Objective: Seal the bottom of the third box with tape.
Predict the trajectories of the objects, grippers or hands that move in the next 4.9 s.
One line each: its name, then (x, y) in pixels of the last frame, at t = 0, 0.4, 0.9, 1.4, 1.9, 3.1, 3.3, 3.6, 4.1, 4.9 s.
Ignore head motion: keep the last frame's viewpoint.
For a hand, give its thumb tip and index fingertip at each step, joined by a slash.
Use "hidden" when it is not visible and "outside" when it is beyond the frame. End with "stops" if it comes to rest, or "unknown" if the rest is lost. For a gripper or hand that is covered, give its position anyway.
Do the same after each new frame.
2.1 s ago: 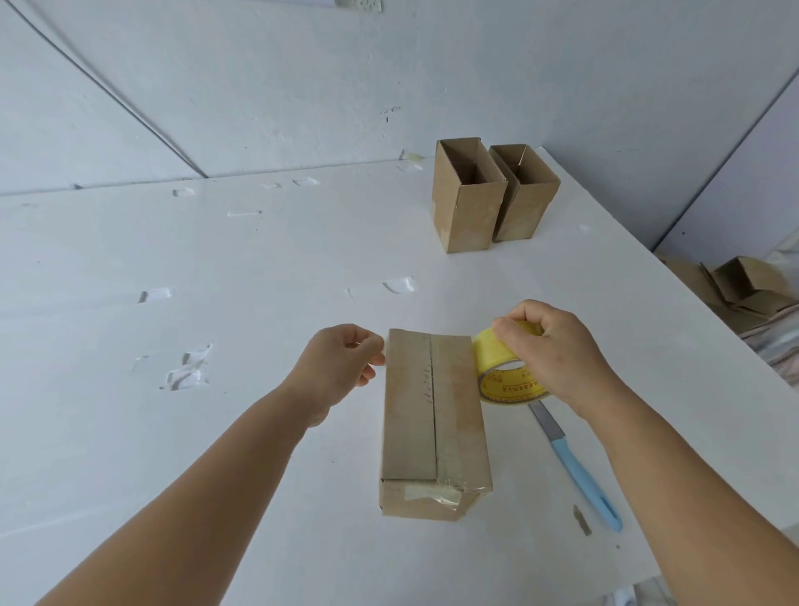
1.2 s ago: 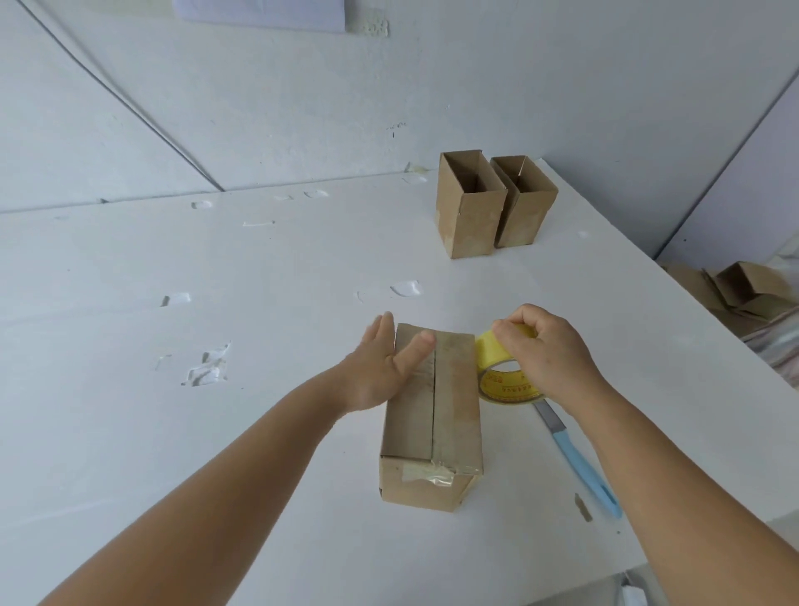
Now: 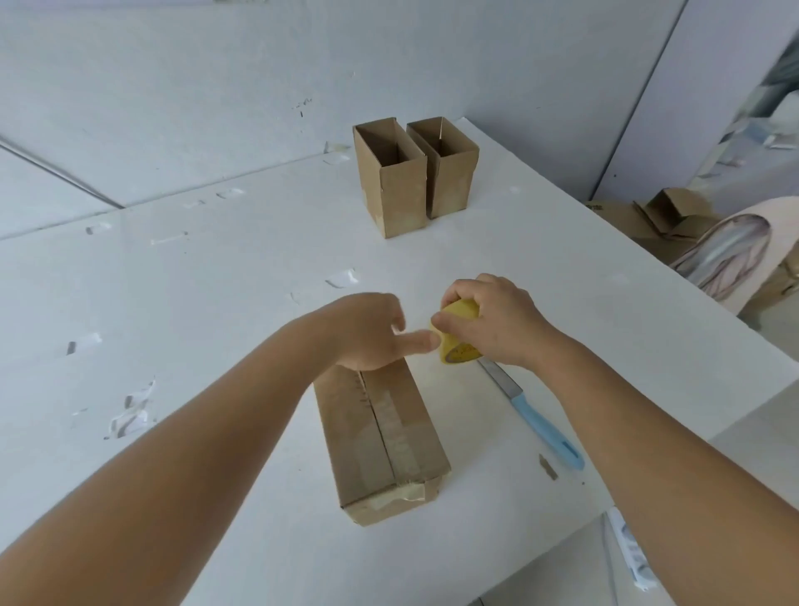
narrow brown cardboard box with taped bottom: (380, 431) (379, 423) (386, 434) (388, 432) (413, 432) stops
yellow tape roll: (459, 332) (464, 335) (475, 319) (475, 316) (466, 301) (465, 278) (466, 281) (467, 285) (429, 247) (401, 227)
knife with light blue handle: (532, 416) (532, 416) (532, 416) (530, 408) (541, 383) (494, 375) (495, 378) (497, 382) (500, 388) (500, 388)
left hand: (439, 336)/(405, 326) (450, 330)/(454, 333) (451, 329)/(454, 323) (450, 325)/(453, 319) (445, 311)/(450, 308) (446, 295)/(446, 288) (448, 299)/(443, 292) (448, 306)/(443, 298) (417, 274)/(421, 268) (392, 260)/(394, 251)
right hand: (432, 309)/(438, 310) (451, 288)/(451, 305) (474, 368)/(520, 307) (530, 393)/(502, 362) (529, 363)/(502, 339) (470, 353)/(461, 340) (427, 331)/(423, 351) (408, 330)/(412, 347) (410, 336)/(420, 361) (409, 360)/(392, 332)

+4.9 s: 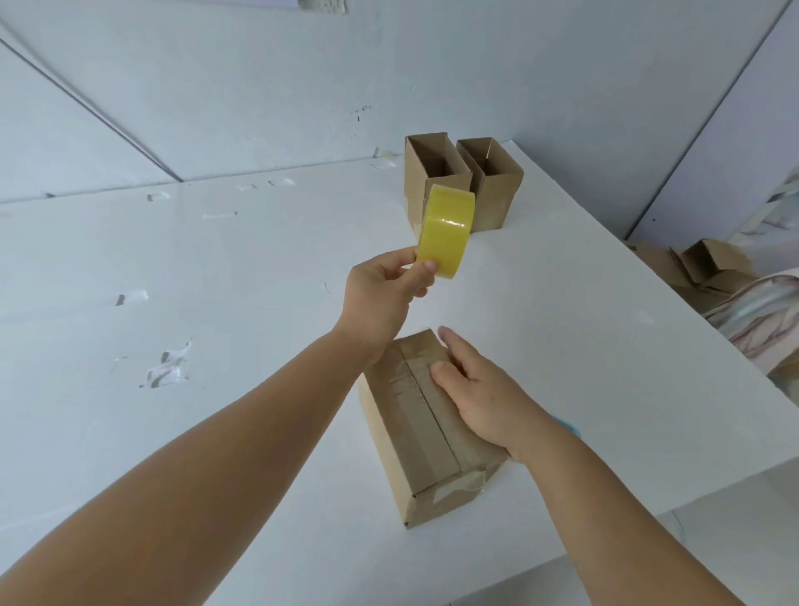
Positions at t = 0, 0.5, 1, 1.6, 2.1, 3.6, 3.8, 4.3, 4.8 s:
narrow brown cardboard box with taped bottom: (426, 426) (423, 429) (390, 365) (385, 368) stops
yellow tape roll: (446, 231) (383, 275) (369, 216) (421, 242) (448, 301) (459, 377) (457, 380) stops
left hand: (432, 260)/(436, 252) (381, 310)/(392, 302) (368, 247)/(376, 239) (387, 268)/(400, 253) (398, 314)/(393, 332) (332, 376)/(328, 399) (341, 382)/(335, 406) (337, 384)/(313, 393) (371, 410)/(355, 381)
right hand: (434, 355)/(420, 328) (420, 350)/(410, 319) (395, 298)/(389, 279) (461, 211)/(449, 198) (473, 238)/(454, 259) (433, 344)/(459, 346) (432, 349)/(458, 355) (432, 348)/(458, 354) (428, 345)/(453, 351)

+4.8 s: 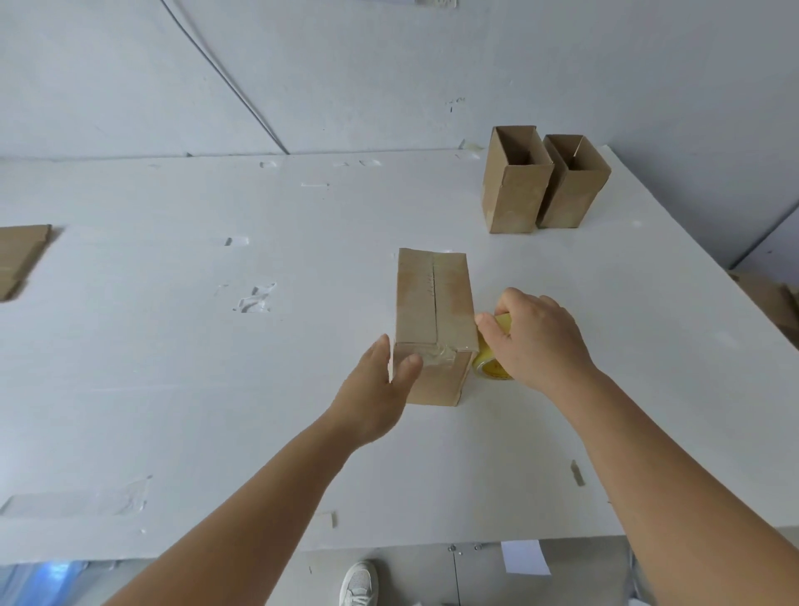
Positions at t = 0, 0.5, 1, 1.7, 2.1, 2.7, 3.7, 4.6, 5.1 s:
narrow brown cardboard box with taped bottom: (434, 326) (432, 327) (432, 325) (421, 325) (426, 328) (420, 333) (423, 339) stops
yellow tape roll: (497, 347) (496, 346) (517, 340) (521, 346) (525, 342) (537, 328) (548, 291) (548, 272) (542, 278)
knife with light blue handle: (559, 385) (559, 385) (559, 385) (559, 385) (559, 385) (559, 385) (577, 362) (549, 379) (554, 381)
left hand: (417, 352)/(407, 330) (463, 356)/(463, 308) (498, 360)/(508, 297) (499, 313)/(512, 303) (514, 334)/(521, 338) (505, 319)/(516, 329) (519, 305)/(526, 303) (525, 289)/(525, 280) (522, 293)/(521, 285)
right hand: (479, 307)/(502, 318) (478, 309)/(502, 320) (529, 300)/(513, 319) (506, 315)/(524, 333) (533, 295)/(532, 325) (547, 398)/(564, 365) (578, 357)/(550, 317) (527, 363)/(527, 340) (483, 306)/(480, 323)

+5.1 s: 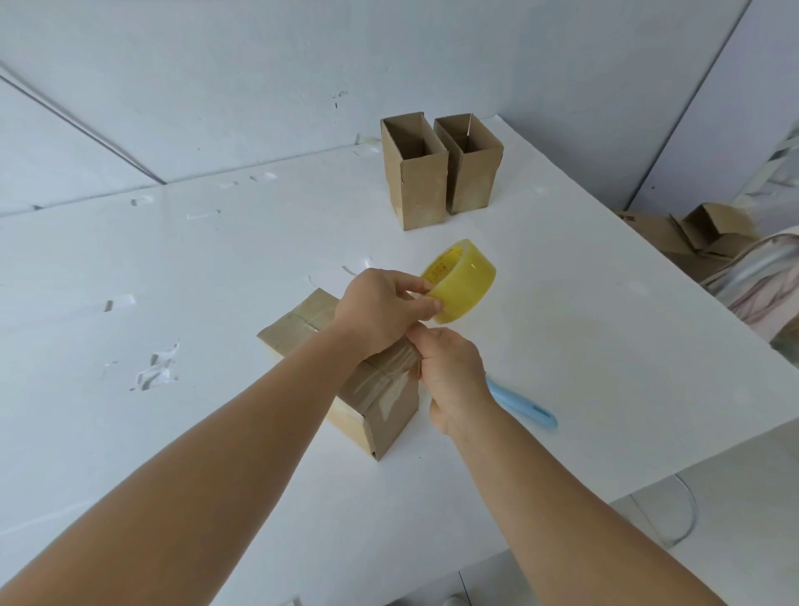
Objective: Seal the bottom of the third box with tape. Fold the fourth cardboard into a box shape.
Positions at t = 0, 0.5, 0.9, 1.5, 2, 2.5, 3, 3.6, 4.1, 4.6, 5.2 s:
narrow brown cardboard box with taped bottom: (353, 377) (355, 376) (356, 376) (357, 375) (354, 377) (352, 376) (355, 378) (356, 373) (355, 374) (278, 259) (292, 212)
yellow tape roll: (458, 281) (420, 225) (428, 230) (428, 233) (430, 237) (458, 260) (466, 278) (489, 330) (500, 345) stops
left hand: (441, 301)/(438, 293) (406, 261)/(408, 254) (411, 267)/(410, 259) (411, 267)/(411, 259) (411, 267)/(414, 259) (429, 288)/(441, 268) (447, 282)/(415, 278) (371, 328)/(316, 284) (314, 327)/(248, 333) (261, 275)/(228, 261) (272, 269)/(262, 238)
right hand: (406, 323)/(407, 344) (403, 339)/(402, 338) (430, 324)/(388, 329) (408, 365)/(387, 356) (428, 334)/(417, 318) (441, 258)/(451, 271) (453, 259)/(468, 284) (491, 345)/(487, 343) (389, 322)/(393, 314) (304, 272)/(331, 266) (326, 256)/(331, 241)

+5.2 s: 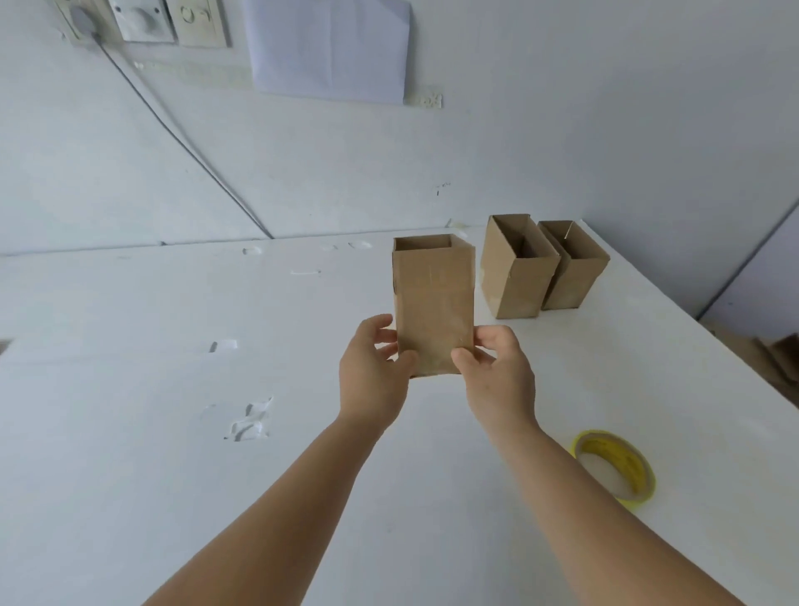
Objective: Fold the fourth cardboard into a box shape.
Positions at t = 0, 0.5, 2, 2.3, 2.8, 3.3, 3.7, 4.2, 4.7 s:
narrow brown cardboard box with taped bottom: (434, 305) (468, 285) (463, 275) stops
left hand: (405, 355)/(400, 323) (434, 320)/(443, 296) (353, 413)/(334, 377) (155, 547)/(137, 499) outside outside outside outside outside
right hand: (457, 350)/(466, 337) (485, 332)/(485, 319) (374, 412)/(385, 372) (188, 535)/(218, 461) outside outside outside outside outside

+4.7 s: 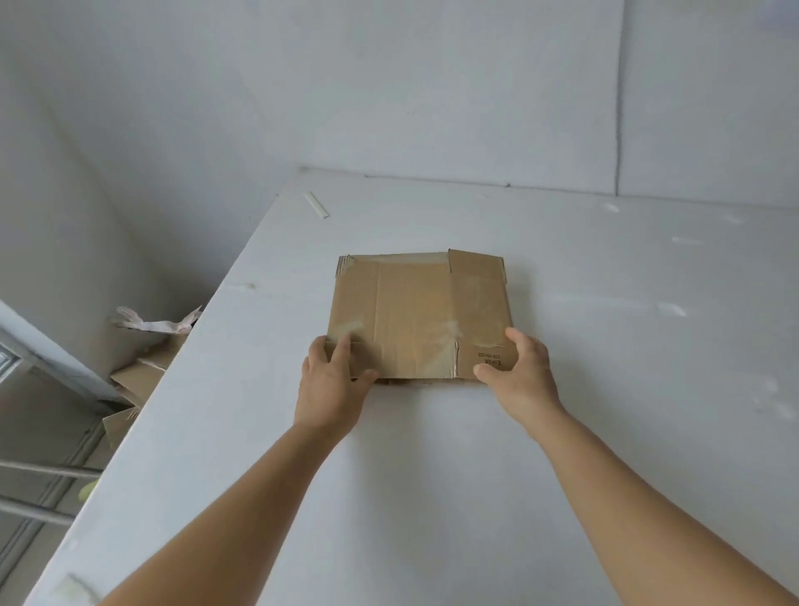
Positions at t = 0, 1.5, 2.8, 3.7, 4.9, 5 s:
wider brown foldable cardboard box: (421, 316) outside outside outside outside outside
left hand: (369, 367)/(350, 335) outside outside outside outside outside
right hand: (480, 363)/(509, 327) outside outside outside outside outside

